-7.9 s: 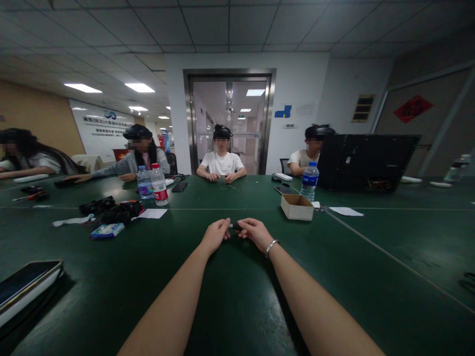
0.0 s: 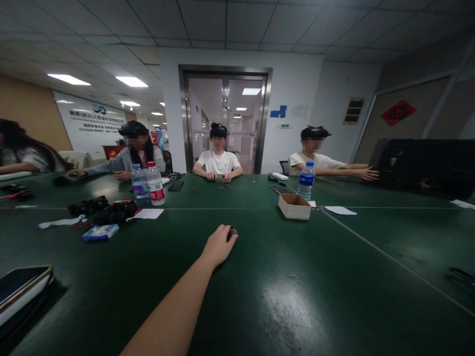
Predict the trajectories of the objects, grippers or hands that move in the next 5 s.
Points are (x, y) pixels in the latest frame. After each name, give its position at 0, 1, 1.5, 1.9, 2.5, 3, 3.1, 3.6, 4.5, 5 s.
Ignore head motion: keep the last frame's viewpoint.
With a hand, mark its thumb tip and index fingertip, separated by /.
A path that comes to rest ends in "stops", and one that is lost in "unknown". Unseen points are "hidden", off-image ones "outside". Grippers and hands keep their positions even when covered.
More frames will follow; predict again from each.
small black USB stick: (232, 231) (230, 222) (230, 218) (233, 221) (235, 221) stops

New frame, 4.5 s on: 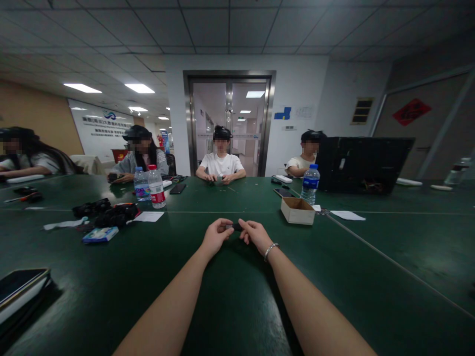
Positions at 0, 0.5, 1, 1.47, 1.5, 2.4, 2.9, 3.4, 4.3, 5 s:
left hand: (234, 229)/(232, 224) (233, 227)/(229, 222) (233, 226)/(233, 223) (229, 223)/(229, 230) (230, 223)/(229, 231) (228, 221)/(229, 231) (230, 223)/(231, 232) (230, 224)/(231, 232) (232, 227)/(231, 228) (231, 228)/(230, 227)

